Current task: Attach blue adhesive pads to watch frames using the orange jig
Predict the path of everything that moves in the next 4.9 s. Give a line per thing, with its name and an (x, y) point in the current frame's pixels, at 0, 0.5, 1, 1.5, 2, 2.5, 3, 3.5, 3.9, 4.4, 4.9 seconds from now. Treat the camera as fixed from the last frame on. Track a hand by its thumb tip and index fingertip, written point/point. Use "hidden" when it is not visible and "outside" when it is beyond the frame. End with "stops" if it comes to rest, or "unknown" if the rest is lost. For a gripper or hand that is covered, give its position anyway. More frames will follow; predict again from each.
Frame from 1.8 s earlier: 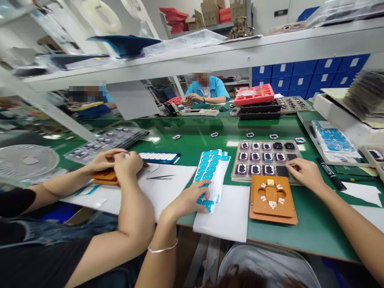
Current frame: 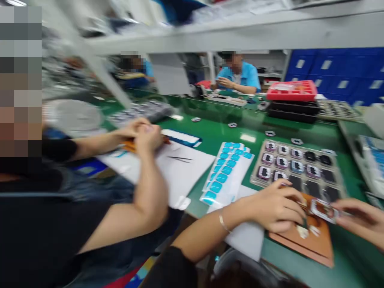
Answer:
silver and purple watch frame: (324, 210) (320, 213) (317, 213) (303, 212) (309, 216) (345, 171) hidden hidden hidden hidden hidden
silver and purple watch frame: (313, 170) (313, 170) (313, 170) (313, 170) (313, 170) (313, 170) (313, 170) (313, 170) (313, 170) (313, 170) (340, 173)
blue adhesive pad: (304, 212) (303, 218) (304, 216) (302, 213) (309, 216) (342, 171) hidden hidden hidden hidden hidden
left hand: (296, 222)/(302, 230) (293, 218)/(305, 227) (298, 220)/(303, 223) (302, 229)/(300, 203) (311, 249)/(324, 205) (309, 222)/(310, 218) (307, 231)/(303, 225) (301, 231)/(303, 223) (214, 198)/(212, 189) (217, 201)/(207, 194) (213, 201)/(220, 204)
right hand: (334, 216)/(329, 208) (323, 228)/(327, 220) (322, 227)/(320, 216) (307, 228)/(309, 220) (304, 230)/(316, 207) (336, 174)/(344, 164) (342, 145)/(350, 142) (322, 173)/(318, 168) (314, 178)/(309, 175) (316, 181)/(312, 177) (326, 180)/(330, 174)

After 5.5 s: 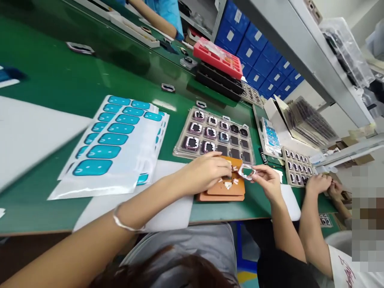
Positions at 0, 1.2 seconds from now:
silver and purple watch frame: (247, 171) (223, 179)
left hand: (223, 172)/(232, 179) (225, 182)/(228, 165)
right hand: (253, 176)/(252, 170) (229, 188)/(230, 173)

